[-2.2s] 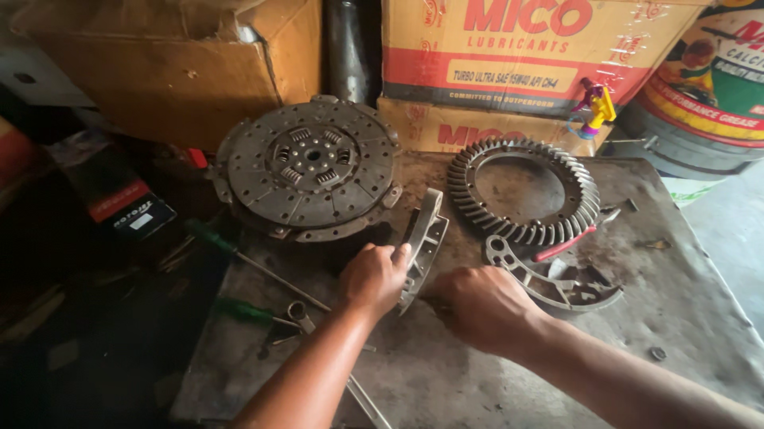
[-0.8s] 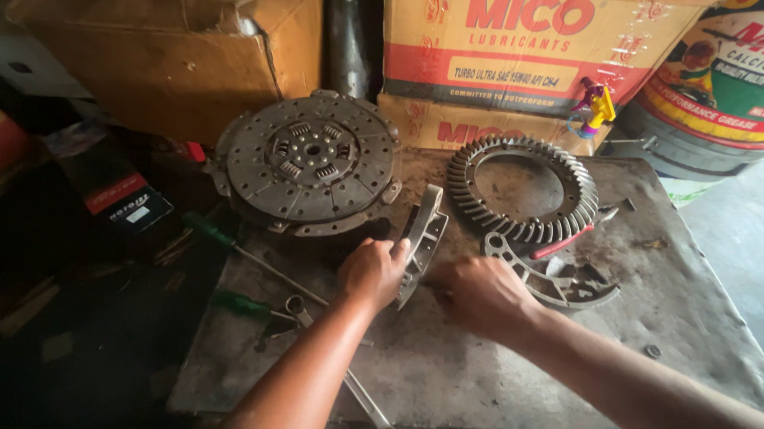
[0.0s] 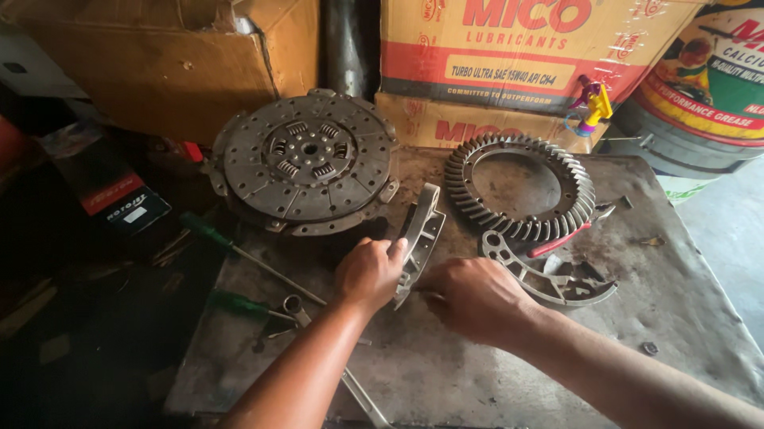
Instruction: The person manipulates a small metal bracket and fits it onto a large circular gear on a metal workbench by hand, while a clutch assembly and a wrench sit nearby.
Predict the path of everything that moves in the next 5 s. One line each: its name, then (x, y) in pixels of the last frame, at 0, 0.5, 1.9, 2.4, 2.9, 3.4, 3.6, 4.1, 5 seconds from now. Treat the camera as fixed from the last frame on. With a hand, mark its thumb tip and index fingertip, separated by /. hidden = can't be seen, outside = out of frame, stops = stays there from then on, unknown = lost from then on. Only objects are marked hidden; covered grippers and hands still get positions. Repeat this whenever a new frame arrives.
dark piece of sandpaper: (432, 296) (431, 290) (431, 283) (422, 272) (428, 267) (427, 271) (429, 267) (427, 266) (471, 209)
left hand: (403, 239)/(393, 258) (405, 238)/(395, 257) (404, 239)/(394, 256) (403, 235)/(393, 252) (407, 237)/(394, 253) (406, 238)/(397, 253) (405, 237)/(397, 253) (405, 236)/(397, 255) (431, 249)/(406, 240)
right hand: (428, 300)/(419, 294) (429, 300)/(418, 294) (433, 296)/(415, 292) (420, 288)/(421, 283) (422, 290)/(437, 284) (419, 292)/(426, 286) (421, 288)/(429, 281) (422, 285)/(430, 281) (463, 221)/(461, 225)

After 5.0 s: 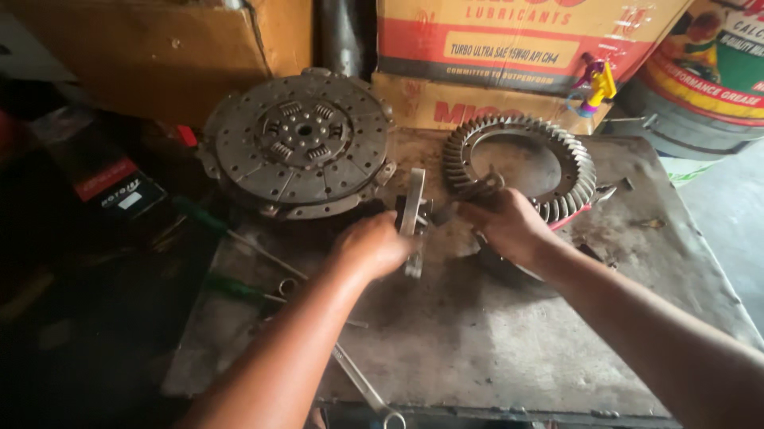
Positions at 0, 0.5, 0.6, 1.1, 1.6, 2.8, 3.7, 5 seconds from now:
curved metal brake shoe: (413, 223) (412, 246) (409, 254) (407, 259) (414, 253) (403, 261) (405, 270) (398, 269)
dark piece of sandpaper: (468, 197) (469, 213) (460, 218) (448, 221) (464, 201) (446, 222) (447, 231) (432, 231)
left hand: (426, 237)/(401, 229) (417, 258)/(404, 255) (417, 265)/(400, 260) (417, 243)/(381, 252) (420, 241)/(371, 231) (410, 244)/(390, 259) (410, 254)/(386, 271) (406, 252)/(372, 264)
right hand: (459, 209)/(457, 214) (459, 220)/(458, 215) (451, 230)/(452, 224) (445, 236)/(449, 232) (454, 214)/(458, 214) (439, 237)/(439, 229) (442, 245)/(444, 242) (429, 245)/(431, 243)

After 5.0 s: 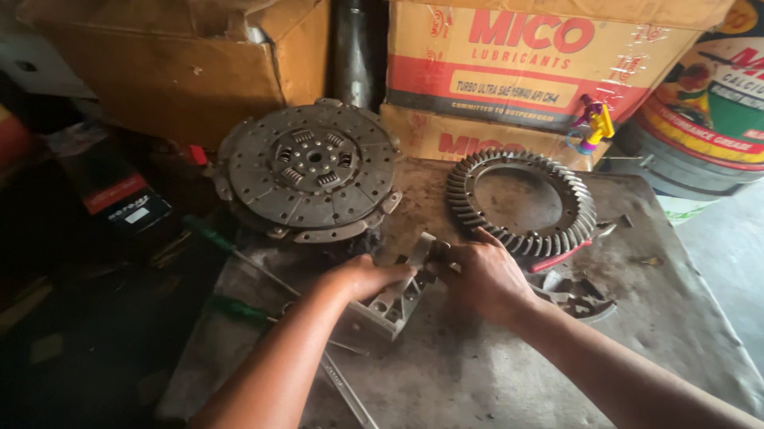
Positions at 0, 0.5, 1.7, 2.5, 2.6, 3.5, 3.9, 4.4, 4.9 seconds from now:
left hand: (410, 273)/(375, 284) (414, 265)/(383, 279) (409, 264)/(390, 278) (413, 267)/(378, 262) (413, 269)/(378, 265) (412, 270)/(377, 264) (409, 268)/(375, 258) (409, 269)/(379, 264) (409, 269)/(372, 254)

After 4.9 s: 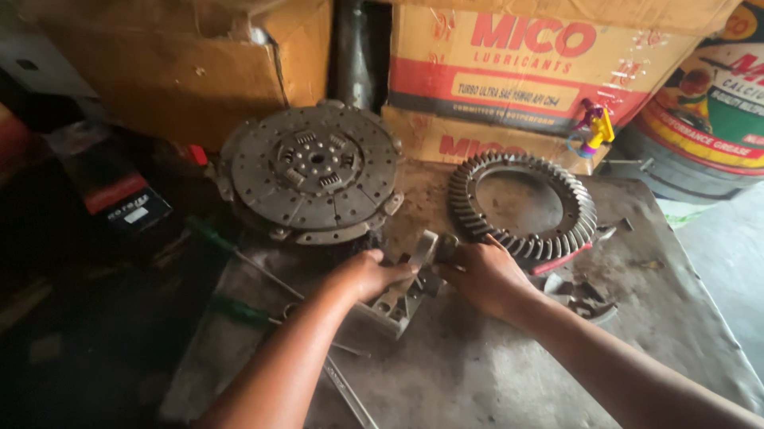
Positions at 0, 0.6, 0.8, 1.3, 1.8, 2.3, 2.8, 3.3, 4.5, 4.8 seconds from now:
dark piece of sandpaper: (444, 253) (442, 256) (438, 266) (438, 263) (437, 269) (455, 244) (455, 262) (429, 285) (432, 295) (437, 289)
left hand: (414, 272)/(377, 257) (418, 273)/(387, 271) (419, 273)/(386, 273) (416, 271)/(382, 267) (417, 270)/(386, 278) (417, 272)/(383, 262) (417, 272)/(390, 283) (419, 268)/(383, 275) (419, 270)/(381, 278) (417, 268)/(384, 282)
right hand: (438, 270)/(451, 271) (436, 271)/(436, 266) (431, 275)/(436, 277) (433, 272)/(442, 271) (429, 274)/(435, 275) (449, 260)/(455, 261) (448, 271)/(444, 265) (447, 307)/(438, 287) (444, 309)/(440, 303) (450, 305)/(441, 291)

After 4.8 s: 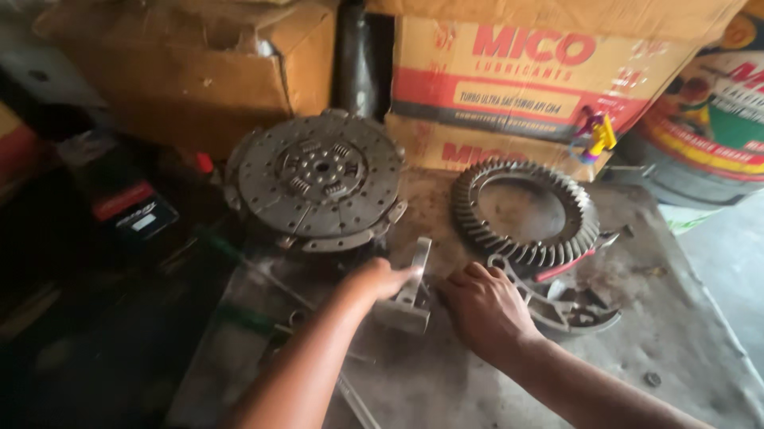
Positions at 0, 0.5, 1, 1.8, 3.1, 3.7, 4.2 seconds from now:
curved metal brake shoe: (411, 288) (412, 295) (416, 283) (427, 306) (424, 309) (420, 314) (422, 315)
dark piece of sandpaper: (438, 292) (485, 233) (514, 207) (476, 237) (455, 240) (446, 251) (452, 247)
left hand: (418, 272)/(385, 286) (422, 275)/(386, 275) (422, 261)/(415, 252) (429, 281)/(411, 286) (422, 284)/(409, 283) (425, 291)/(407, 286) (418, 299)/(400, 305)
right hand: (450, 308)/(441, 294) (479, 241)/(477, 233) (504, 209)/(504, 199) (459, 247)/(465, 248) (439, 254)/(445, 256) (437, 264)/(445, 261) (440, 261)/(445, 261)

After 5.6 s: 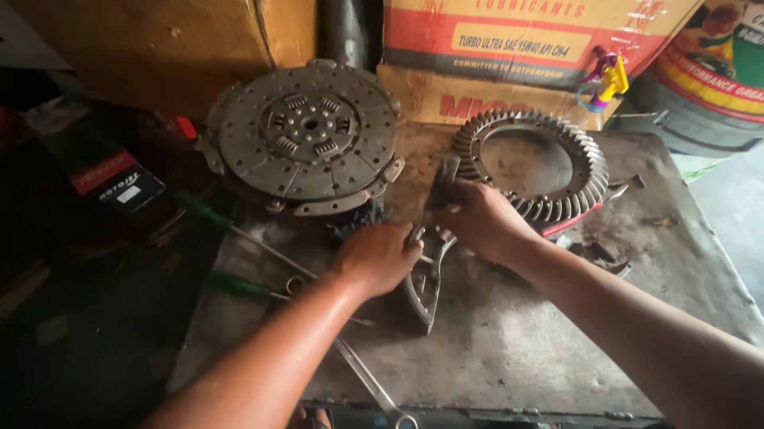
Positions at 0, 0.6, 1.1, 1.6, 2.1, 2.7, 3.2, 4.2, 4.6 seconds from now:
curved metal brake shoe: (425, 262) (421, 257) (420, 259) (419, 259) (419, 256) (419, 253) (416, 238) (417, 234) (421, 234)
dark piece of sandpaper: (443, 188) (446, 243) (444, 243) (444, 240) (441, 232) (456, 217) (443, 222) (444, 205) (443, 217)
left hand: (420, 244)/(406, 234) (418, 255)/(399, 245) (420, 255)/(405, 245) (418, 255)/(400, 249) (417, 252)/(398, 244) (415, 246)/(396, 229) (411, 235)/(397, 213) stops
right hand: (431, 217)/(434, 206) (439, 250)/(441, 242) (437, 257)/(442, 250) (443, 255)/(443, 243) (440, 248)/(446, 241) (450, 239)/(453, 232) (443, 240)/(439, 227) (440, 227)/(446, 216) (441, 238)/(444, 229)

